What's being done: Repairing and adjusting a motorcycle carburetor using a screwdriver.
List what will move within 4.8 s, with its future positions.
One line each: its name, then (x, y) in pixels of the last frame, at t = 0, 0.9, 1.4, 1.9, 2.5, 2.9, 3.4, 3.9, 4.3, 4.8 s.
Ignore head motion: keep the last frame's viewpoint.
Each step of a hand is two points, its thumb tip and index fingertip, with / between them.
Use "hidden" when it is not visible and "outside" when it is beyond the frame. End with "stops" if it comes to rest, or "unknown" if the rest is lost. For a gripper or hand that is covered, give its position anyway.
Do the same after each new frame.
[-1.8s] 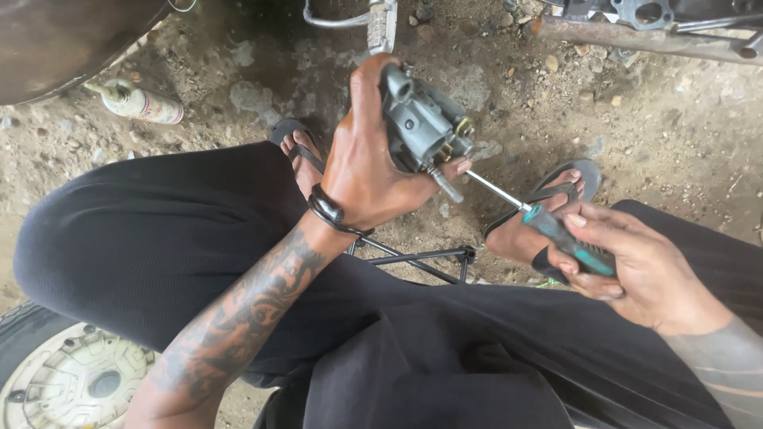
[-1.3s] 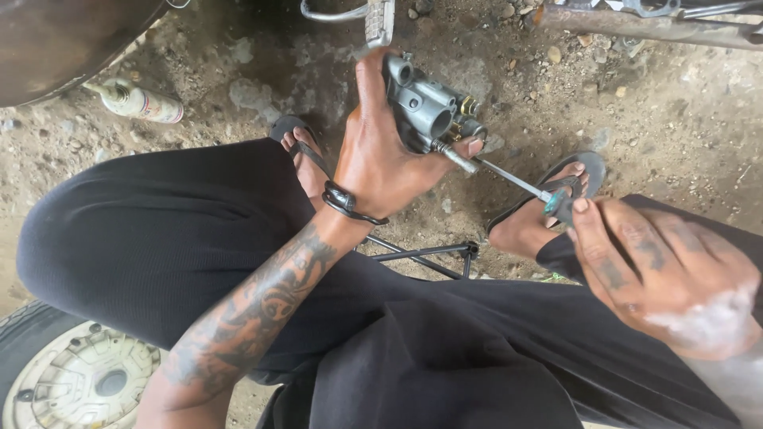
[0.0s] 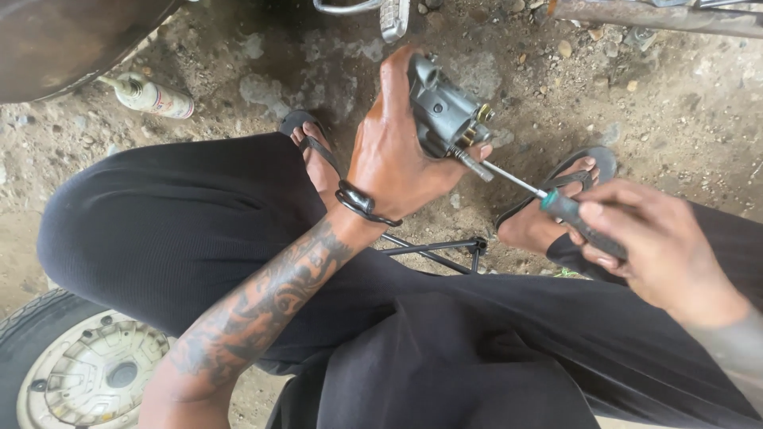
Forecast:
grey metal carburetor: (446, 111) (444, 119) (433, 106) (450, 119) (445, 110) (453, 124) (445, 101) (453, 136) (447, 156) (465, 184)
teal and black screwdriver: (558, 206) (554, 210) (552, 206) (554, 211) (561, 205) (554, 217) (637, 181) outside outside outside
left hand: (486, 148)/(416, 53) (475, 151)/(417, 67) (478, 142)/(412, 68) (484, 157)/(422, 64) (491, 149)/(416, 59) (478, 161)/(428, 75) (471, 112)/(422, 57) (429, 89)/(485, 113) (414, 99)/(483, 112) (443, 145)/(491, 173)
right hand: (585, 210)/(578, 216) (564, 231)/(575, 206) (561, 250)/(575, 208) (569, 222)/(562, 230) (567, 220)/(574, 185) (559, 239)/(563, 211) (649, 201)/(635, 191) outside outside outside

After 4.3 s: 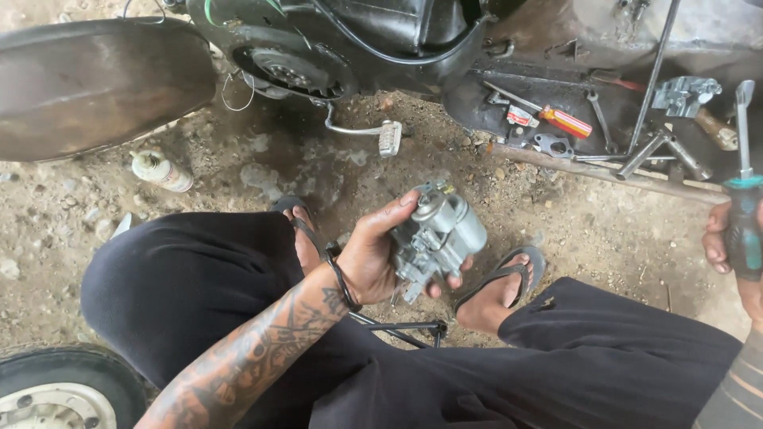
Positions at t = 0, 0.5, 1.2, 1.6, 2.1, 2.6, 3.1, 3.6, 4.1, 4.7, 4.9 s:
grey metal carburetor: (434, 238) (446, 259) (446, 246) (454, 242) (450, 227) (463, 221) (477, 227) (487, 241) (501, 264) (485, 290) (485, 275)
teal and black screwdriver: (745, 191) (729, 193) (711, 193) (697, 192) (666, 196) (581, 215) (563, 231) (561, 244) (585, 255) (563, 279) (581, 277)
left hand: (415, 200)/(457, 212) (432, 231)/(463, 253) (424, 212)/(468, 227) (432, 210)/(465, 229) (440, 213)/(438, 197) (461, 252)/(430, 191) (477, 260)/(434, 196) (490, 283)/(458, 208) (479, 281)/(480, 208) (489, 318)/(493, 259) (499, 319)/(493, 249)
right hand: (759, 213)/(711, 232) (742, 204)/(726, 208) (728, 205)/(725, 201) (712, 205)/(712, 202) (680, 209)/(675, 208) (583, 231)/(566, 223) (548, 247)/(535, 237) (500, 275)/(528, 246) (523, 285)/(560, 271) (514, 300)/(549, 295) (527, 295)/(554, 286)

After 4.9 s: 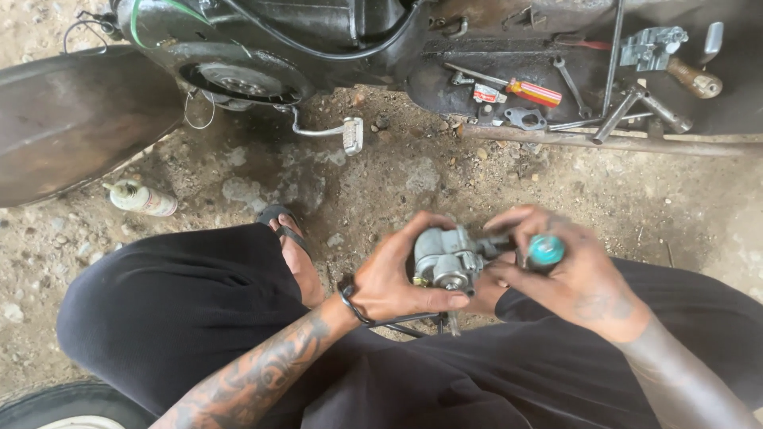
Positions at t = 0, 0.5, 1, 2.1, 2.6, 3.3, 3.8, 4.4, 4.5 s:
grey metal carburetor: (449, 260) (400, 219) (376, 200) (387, 210) (397, 214) (389, 203) (377, 208) (352, 185) (345, 188)
teal and black screwdriver: (545, 250) (513, 268) (503, 266) (517, 272) (510, 272) (591, 103) (561, 92) stops
red and yellow screwdriver: (513, 86) (513, 86) (513, 86) (513, 86) (513, 86) (513, 86) (513, 92) (574, 96) (591, 130)
left hand: (463, 304)/(455, 233) (433, 261)/(398, 174) (426, 245)/(359, 161) (420, 249)/(378, 173) (423, 251)/(380, 176) (402, 222)/(378, 178) (367, 203)/(374, 189) (372, 217)/(353, 159) (375, 226)/(346, 156)
right hand: (497, 274)/(520, 263) (512, 294)/(515, 246) (506, 282)/(503, 258) (524, 288)/(493, 268) (510, 295)/(495, 269) (597, 111)/(587, 91) (528, 116)/(528, 88) (576, 116)/(603, 104) (600, 166)/(615, 124)

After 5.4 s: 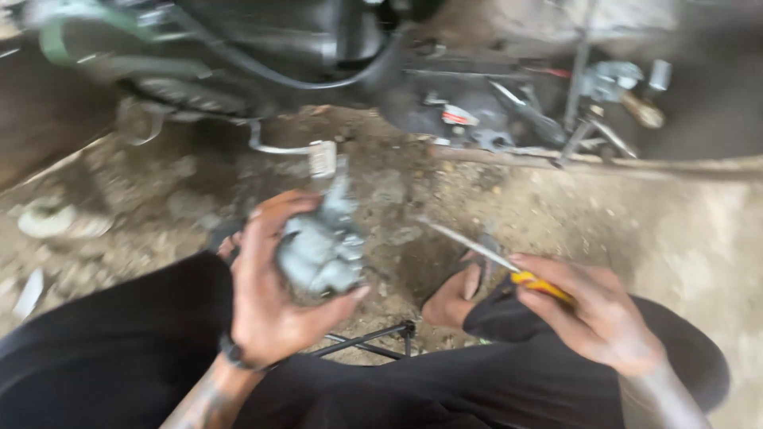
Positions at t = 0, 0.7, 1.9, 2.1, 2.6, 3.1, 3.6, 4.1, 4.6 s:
grey metal carburetor: (322, 248) (362, 247) (343, 224) (343, 220) (362, 249) (371, 266) (368, 265) (368, 266) (375, 271)
red and yellow screwdriver: (522, 278) (548, 153) (513, 111) stops
wooden-handled screwdriver: (635, 107) (635, 107) (691, 122) (685, 152) (511, 262) (502, 291) (493, 295) (481, 300) (485, 305)
left hand: (365, 287)/(311, 207) (379, 287)/(352, 220) (363, 253)/(335, 195) (374, 256)/(339, 191) (395, 297)/(366, 211) (403, 313)/(371, 224) (392, 316)/(365, 225) (386, 300)/(357, 236) (387, 303)/(360, 240)
right hand: (524, 299)/(518, 261) (555, 162)/(541, 146) (685, 142)/(707, 137) (678, 184)/(689, 163) (529, 291)/(536, 254) (517, 316)/(522, 287) (506, 319)/(510, 287) (485, 324)/(490, 288) (501, 322)/(476, 305)

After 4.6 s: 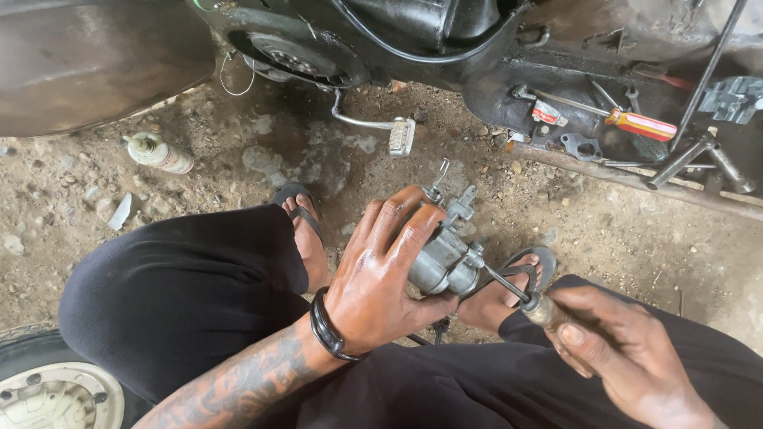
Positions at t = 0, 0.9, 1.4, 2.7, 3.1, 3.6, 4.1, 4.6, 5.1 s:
grey metal carburetor: (445, 253) (441, 250) (449, 265) (432, 287) (448, 280) (514, 303) (467, 290) (444, 272) (439, 273)
wooden-handled screwdriver: (545, 313) (547, 311) (535, 326) (593, 296) (616, 287) (600, 281) (576, 257) (541, 299) (538, 297)
left hand: (448, 287)/(439, 218) (477, 305)/(452, 199) (475, 312)/(463, 249) (384, 274)/(382, 259) (397, 235)/(406, 219) (518, 310)/(512, 253) (469, 278)/(473, 257) (457, 257)/(465, 228) (450, 260)/(465, 236)
right hand: (564, 333)/(538, 310) (549, 309)/(543, 303) (546, 338)/(541, 311) (517, 314)/(514, 301) (527, 298)/(516, 276) (510, 283)/(506, 273) (552, 267)/(539, 271) (538, 327)/(549, 288) (550, 318)/(551, 293)

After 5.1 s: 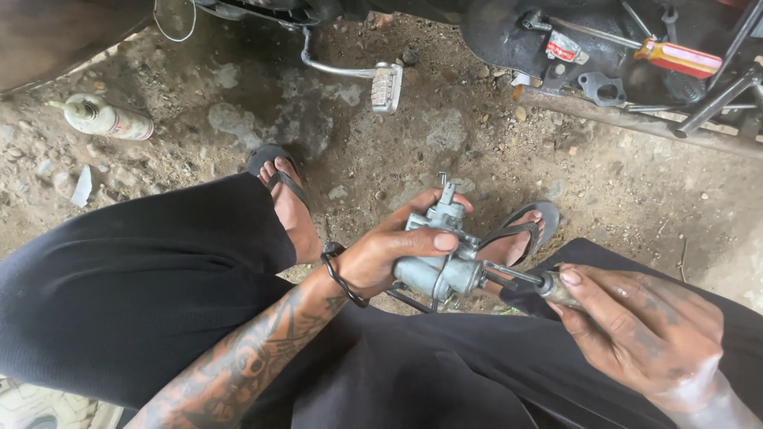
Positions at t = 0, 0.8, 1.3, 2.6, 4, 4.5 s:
grey metal carburetor: (439, 254) (442, 276) (443, 274) (437, 264) (428, 276) (422, 267)
wooden-handled screwdriver: (556, 287) (563, 301) (562, 316) (541, 306) (551, 315) (527, 310)
left hand: (451, 241)/(468, 208) (458, 256)/(473, 232) (461, 260)/(474, 229) (460, 263)/(442, 223) (448, 251)/(431, 236) (440, 254)/(418, 231)
right hand: (565, 302)/(568, 275) (576, 321)/(569, 293) (574, 333)/(568, 307) (546, 316)/(544, 288) (560, 335)/(545, 304) (536, 321)/(531, 300)

